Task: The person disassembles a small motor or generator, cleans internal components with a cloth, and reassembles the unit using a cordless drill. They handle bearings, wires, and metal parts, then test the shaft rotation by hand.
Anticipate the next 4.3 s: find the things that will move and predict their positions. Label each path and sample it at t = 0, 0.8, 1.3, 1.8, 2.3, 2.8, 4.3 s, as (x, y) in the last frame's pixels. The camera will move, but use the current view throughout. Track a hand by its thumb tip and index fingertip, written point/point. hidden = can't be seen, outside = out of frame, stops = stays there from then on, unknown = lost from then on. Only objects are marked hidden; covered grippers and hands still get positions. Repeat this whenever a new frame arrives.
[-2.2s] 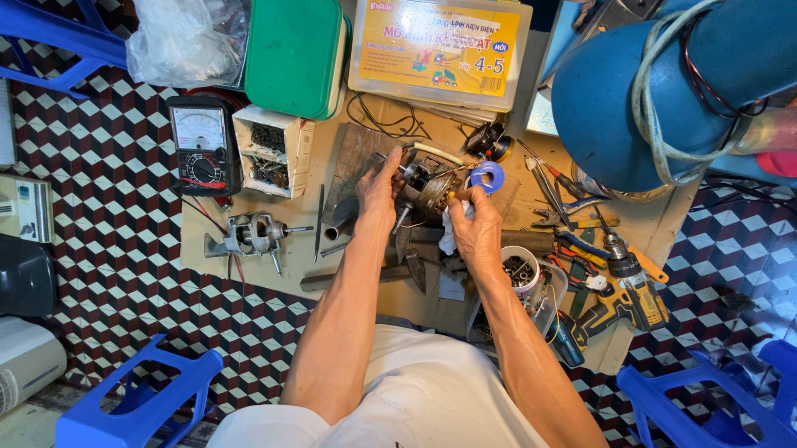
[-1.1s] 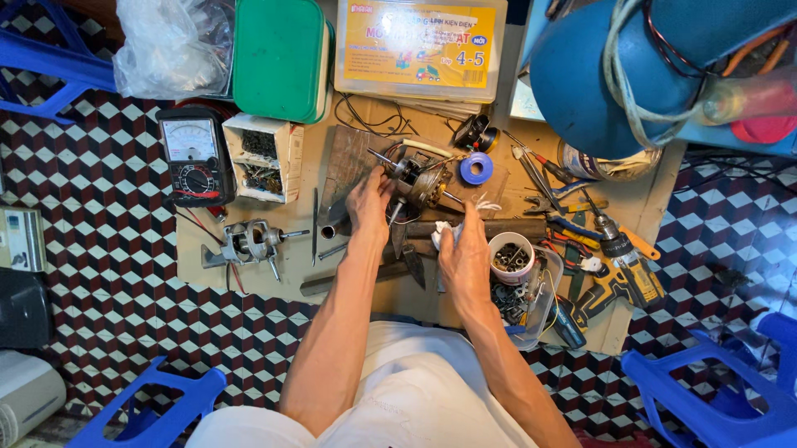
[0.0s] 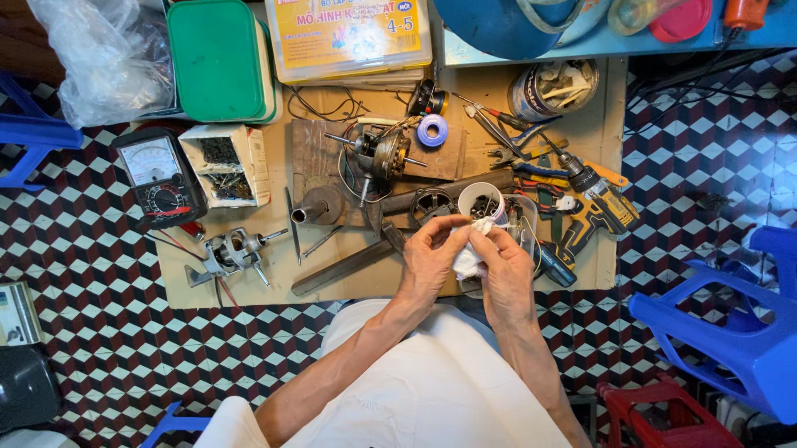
white cleaning cloth: (471, 253) (467, 256) (470, 260) (471, 257) (479, 263) (485, 260) (511, 259)
left hand: (465, 230)/(465, 217) (460, 241)/(454, 225) (462, 243)/(462, 232) (462, 235)/(462, 238) (468, 249)/(467, 235) (461, 230)/(454, 224) (351, 149)/(348, 157)
right hand: (480, 235)/(470, 230) (481, 233)/(472, 231) (485, 234)/(470, 234) (481, 236)/(469, 233) (493, 237)/(480, 236) (495, 241)/(494, 239) (434, 158)/(432, 158)

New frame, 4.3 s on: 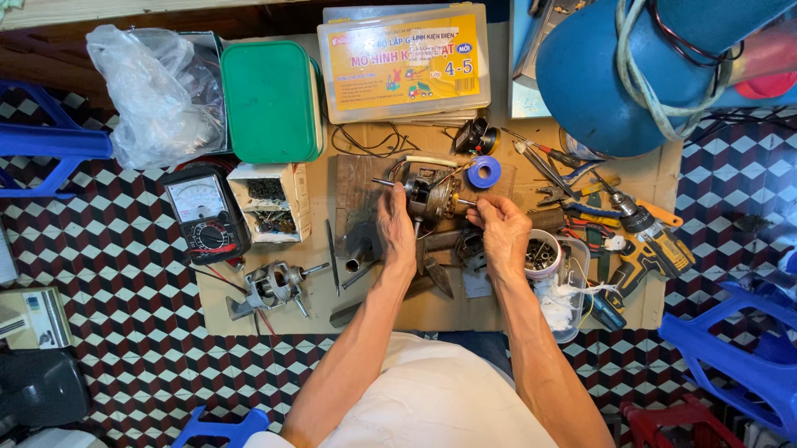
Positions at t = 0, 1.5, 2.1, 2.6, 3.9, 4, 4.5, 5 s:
white cleaning cloth: (557, 302) (557, 302) (557, 302) (557, 302) (474, 258) (481, 246) (518, 233) (534, 223)
left hand: (396, 188)/(388, 189) (409, 186)/(395, 186) (436, 247)/(433, 238) (518, 218)/(517, 207) (472, 273)/(462, 263) (483, 259)/(472, 249) (520, 239)/(539, 233) (543, 217)/(558, 218)
right hand: (483, 200)/(479, 199) (465, 199)/(464, 195) (619, 249)/(620, 239) (570, 304)/(577, 304) (516, 194)/(519, 199) (537, 212)/(532, 213) (556, 234)/(550, 241) (568, 211)/(564, 211)

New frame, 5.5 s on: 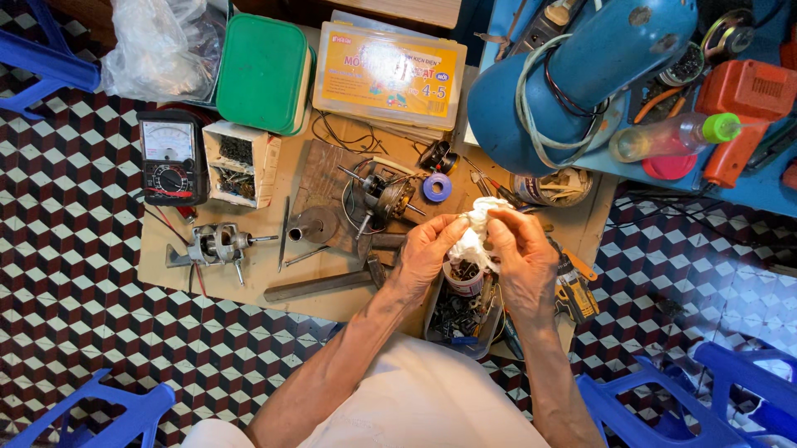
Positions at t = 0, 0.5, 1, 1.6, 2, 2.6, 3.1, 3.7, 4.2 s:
white cleaning cloth: (474, 234) (476, 236) (474, 221) (473, 225) (464, 234) (460, 240) (376, 284) (328, 291) (316, 288)
left hand: (462, 225)/(474, 225) (467, 227)/(477, 229) (461, 224)/(472, 218) (460, 224)/(470, 222) (460, 226)/(472, 227) (458, 231)/(464, 237) (369, 263)/(374, 278) (314, 272)/(326, 282) (302, 269)/(316, 280)
right hand: (494, 225)/(491, 214) (499, 222)/(489, 220) (479, 227)/(481, 221) (483, 225)/(483, 223) (475, 242)/(479, 230) (472, 242)/(475, 231) (378, 276)/(382, 262) (432, 218)/(429, 220) (430, 211)/(426, 215)

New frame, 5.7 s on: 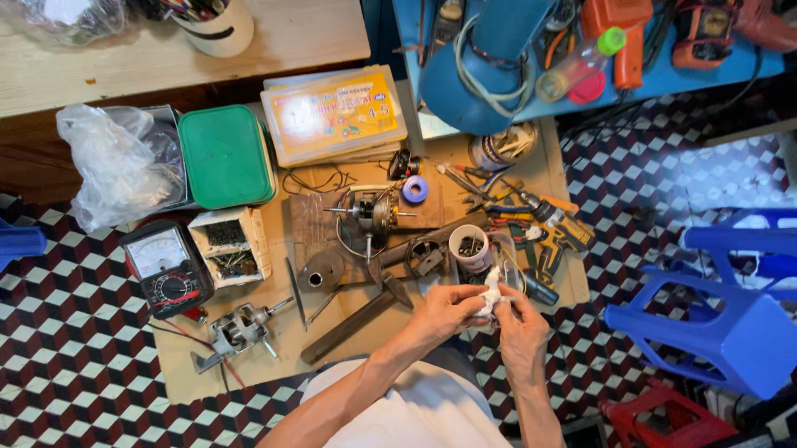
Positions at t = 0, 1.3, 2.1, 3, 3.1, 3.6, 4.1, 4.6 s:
clear oil bottle with green cap: (577, 68) (527, 189) (430, 263) (431, 263) (432, 261) (453, 250) (591, 70) (584, 67)
left hand: (483, 298)/(491, 290) (387, 257)/(350, 251) (380, 254)/(349, 241) (380, 255)/(347, 244) (380, 256)/(347, 245) (377, 258)/(346, 248) (372, 264)/(349, 255) (362, 203)/(362, 217)
right hand: (499, 300)/(498, 284) (511, 209)/(522, 198) (422, 265)/(433, 272) (423, 264)/(434, 275) (423, 264)/(434, 275) (447, 252)/(449, 251) (568, 85)/(600, 55) (555, 188)/(568, 175)

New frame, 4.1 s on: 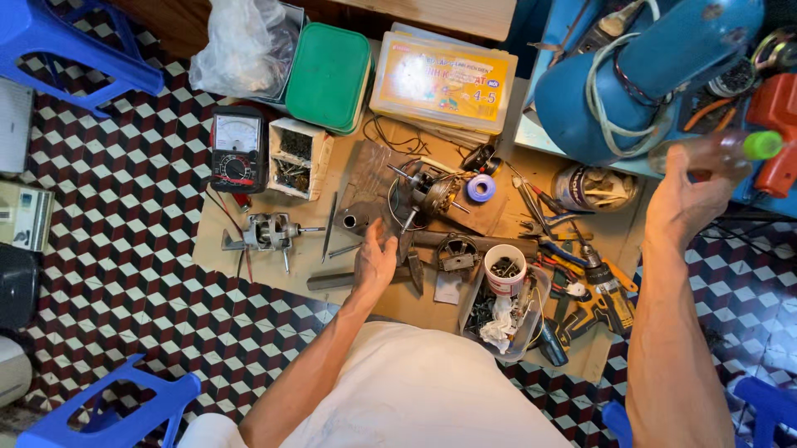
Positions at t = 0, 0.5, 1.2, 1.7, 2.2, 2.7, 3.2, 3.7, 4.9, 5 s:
small electric motor with shaft and wires: (432, 190) (432, 190) (427, 186) (421, 174) (424, 175) (464, 163) (511, 193) (511, 201) (500, 201) (498, 200)
round metal motor end cover: (456, 254) (456, 254) (442, 244) (441, 246) (473, 231) (564, 230) (590, 220) (575, 226) (506, 218) (502, 217)
left hand: (393, 239)/(377, 220) (410, 179)/(405, 192) (417, 171)/(391, 187) (442, 185)/(396, 185) (439, 172)/(397, 179) (434, 162)/(460, 169) (495, 192)/(520, 211) (509, 197)/(527, 200) (459, 196)/(518, 204) (454, 196)/(511, 203)
right hand: (678, 159)/(732, 143) (606, 256)/(627, 249) (427, 264)/(459, 230) (428, 270)/(457, 233) (456, 242)/(496, 221) (606, 247)/(576, 215) (635, 240)/(613, 209) (573, 247)/(602, 207) (498, 254)/(560, 205) (483, 249)/(548, 196)

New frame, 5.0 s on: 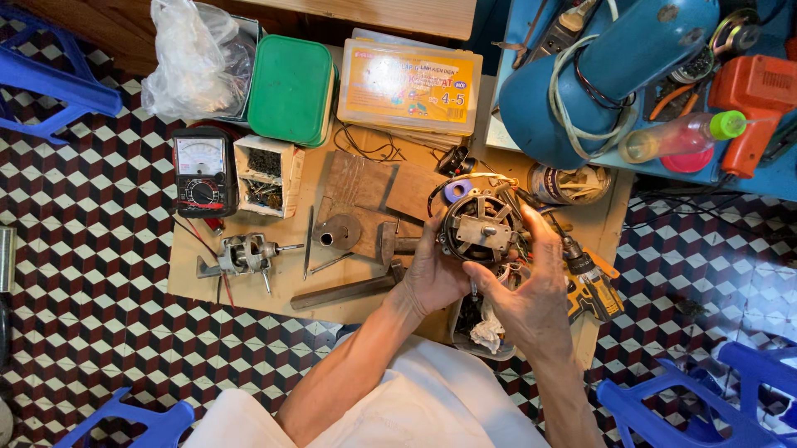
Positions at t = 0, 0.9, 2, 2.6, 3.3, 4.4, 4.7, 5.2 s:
small electric motor with shaft and wires: (477, 223) (461, 245) (232, 233) (266, 296) (407, 281) (429, 274) (429, 279) (441, 286)
round metal motor end cover: (483, 231) (466, 256) (237, 252) (267, 314) (415, 303) (446, 290) (439, 292) (451, 310)
left hand: (433, 213)/(491, 213) (424, 223)/(476, 231) (147, 248)/(270, 211) (200, 294)/(284, 273) (383, 280)/(420, 273) (424, 288)/(437, 266) (422, 279)/(448, 273) (422, 285)/(454, 282)
right hand: (466, 269)/(527, 210) (455, 291)/(492, 222) (404, 236)/(406, 232) (394, 223)/(406, 226) (444, 319)/(445, 303) (459, 266)/(470, 234) (451, 258)/(460, 230) (464, 275)/(474, 264)

